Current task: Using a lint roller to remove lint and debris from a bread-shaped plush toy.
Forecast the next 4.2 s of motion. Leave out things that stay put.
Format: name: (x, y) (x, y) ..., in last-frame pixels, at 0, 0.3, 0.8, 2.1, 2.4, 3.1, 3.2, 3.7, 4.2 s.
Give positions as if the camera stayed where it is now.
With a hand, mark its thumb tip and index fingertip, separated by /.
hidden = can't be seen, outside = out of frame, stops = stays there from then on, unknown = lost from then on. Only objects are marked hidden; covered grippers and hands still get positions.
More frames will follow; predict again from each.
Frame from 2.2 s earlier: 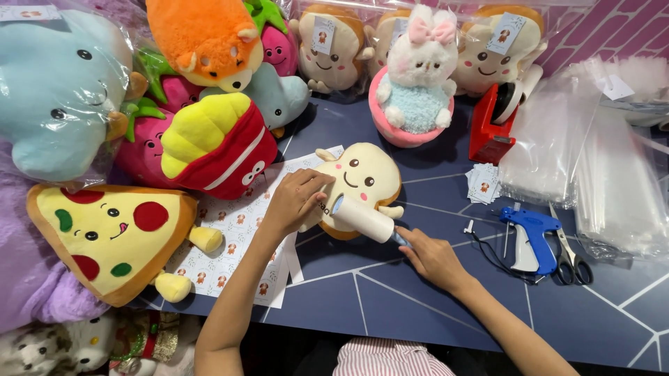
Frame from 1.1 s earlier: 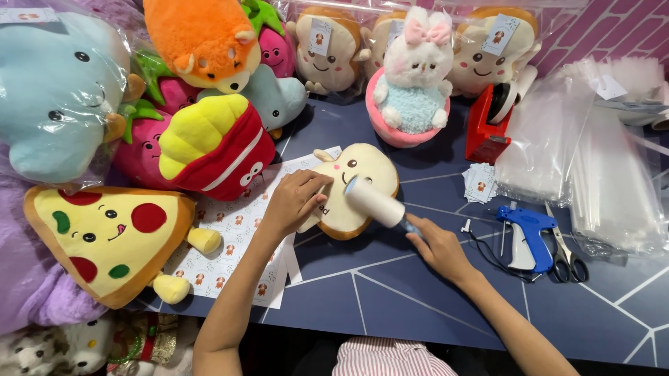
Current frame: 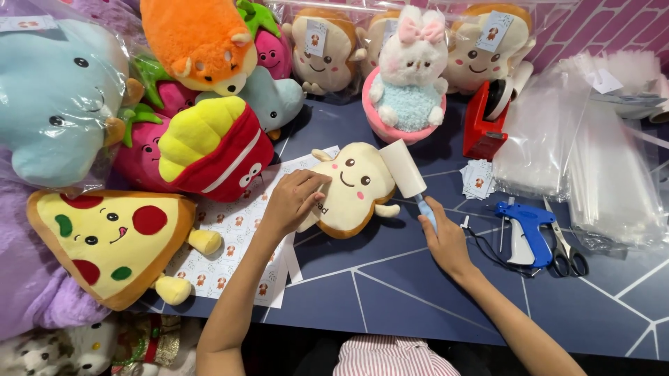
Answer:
lint roller with blue handle: (403, 172) (374, 202) (388, 186) (369, 209) (388, 185) (397, 175) (378, 193) (380, 181) (366, 188)
left hand: (326, 194)/(330, 182) (323, 193)/(331, 181) (323, 186)/(329, 182) (330, 195)/(327, 182) (336, 204)/(328, 182) (339, 229)/(329, 182) stops
right hand: (423, 219)/(425, 201) (405, 234)/(403, 217) (412, 227)/(412, 209) (402, 237)/(397, 220) (411, 227)/(414, 209) (417, 222)/(421, 206) (407, 231)/(406, 215) (410, 222)/(408, 206) (402, 226)/(399, 208)

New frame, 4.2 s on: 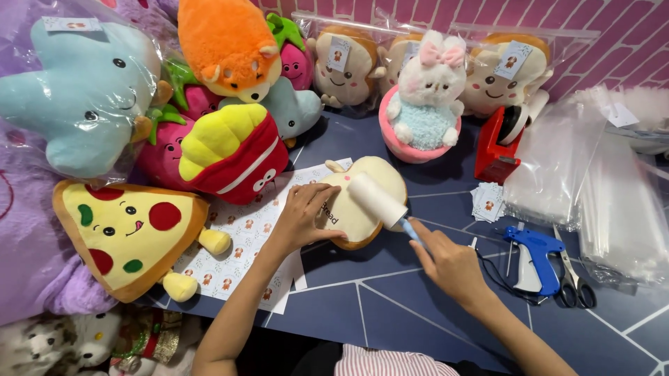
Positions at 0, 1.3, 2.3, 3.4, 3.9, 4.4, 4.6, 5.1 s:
lint roller with blue handle: (379, 203) (401, 181) (379, 200) (373, 206) (375, 209) (393, 191) (374, 208) (370, 214)
right hand: (412, 243)/(411, 224) (425, 224)/(426, 206) (409, 236)/(407, 218) (400, 243)/(400, 223) (401, 245)/(406, 234) (414, 235)/(418, 226) (401, 243)/(405, 232) (399, 248)/(401, 236)

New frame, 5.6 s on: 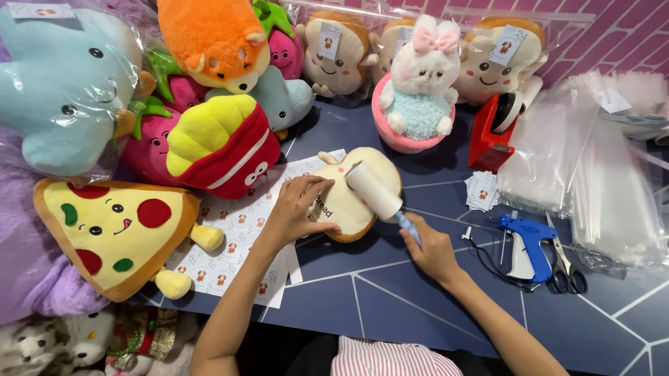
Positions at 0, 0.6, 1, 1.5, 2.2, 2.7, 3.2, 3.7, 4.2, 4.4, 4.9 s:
lint roller with blue handle: (375, 192) (366, 201) (400, 174) (393, 177) (393, 178) (395, 177) (395, 176) (381, 186) (364, 202) (373, 189) (381, 184)
right hand: (402, 232)/(405, 220) (395, 238)/(398, 226) (417, 219)/(421, 210) (413, 223)/(417, 212) (411, 224)/(416, 215) (411, 223)/(418, 213) (412, 222)/(417, 211) (407, 226)/(410, 214) (394, 235)/(395, 220) (400, 231)/(403, 216) (406, 225)/(408, 210)

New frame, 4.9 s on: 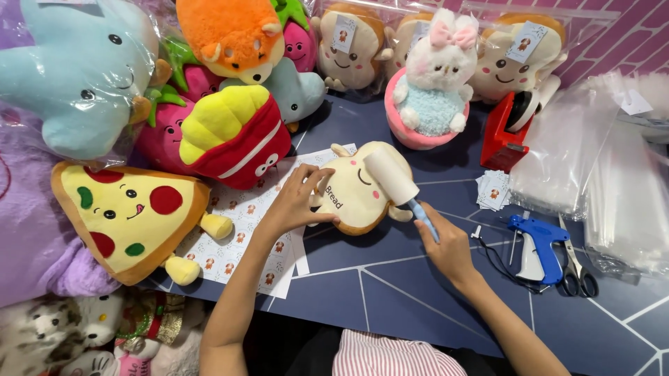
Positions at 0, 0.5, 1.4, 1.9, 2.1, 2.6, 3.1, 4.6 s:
lint roller with blue handle: (392, 179) (402, 170) (371, 200) (370, 203) (408, 168) (386, 186) (375, 199) (424, 165)
left hand: (339, 223)/(333, 172) (339, 222)/(334, 171) (336, 216)/(333, 168) (338, 217)/(334, 169) (337, 216)/(334, 169) (340, 220)/(340, 172) (338, 219)/(338, 173) (348, 214)/(364, 201)
right hand: (416, 220)/(419, 206) (424, 217)/(428, 202) (400, 234)/(399, 215) (403, 237)/(402, 218) (429, 213)/(432, 197) (411, 222)/(413, 204) (404, 231)/(404, 212) (436, 214)/(437, 202)

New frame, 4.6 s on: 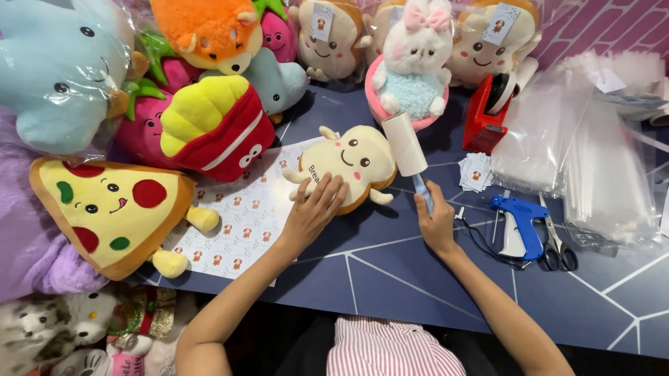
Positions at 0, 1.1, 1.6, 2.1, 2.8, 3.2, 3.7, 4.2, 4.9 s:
lint roller with blue handle: (406, 148) (367, 137) (362, 147) (353, 160) (358, 151) (357, 156) (352, 162) (344, 172) (364, 148)
bread-shaped plush toy: (345, 168) (332, 140) stops
left hand: (334, 200)/(348, 185) (325, 167)/(312, 142) (328, 176)/(310, 146) (328, 174)/(312, 146) (328, 175)/(315, 147) (328, 174)/(314, 147) (327, 176)/(313, 146) (325, 173)/(310, 146) (321, 170)/(310, 146)
right hand: (419, 195)/(421, 184) (383, 183)/(387, 168) (378, 191)/(384, 174) (375, 198)/(379, 180) (381, 191)/(384, 174) (380, 195)/(382, 178) (377, 198)/(378, 181) (373, 205)/(374, 187) (383, 191)/(388, 176)

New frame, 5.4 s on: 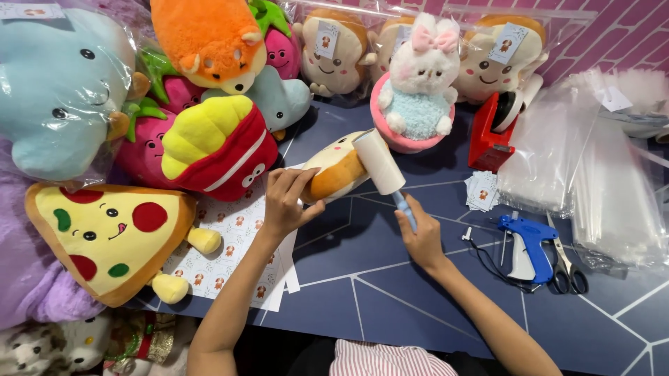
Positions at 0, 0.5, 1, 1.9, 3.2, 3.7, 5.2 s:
lint roller with blue handle: (380, 165) (378, 167) (388, 160) (388, 158) (381, 166) (399, 163) (406, 169)
bread-shaped plush toy: (344, 167) (343, 169) (340, 168) (339, 176) (341, 182) (343, 177) (341, 175)
right hand: (398, 210)/(402, 195) (399, 213)/(400, 199) (406, 203)/(408, 191) (409, 205)/(412, 190) (405, 213)/(407, 195) (420, 215)/(423, 197) (427, 220)/(430, 200)

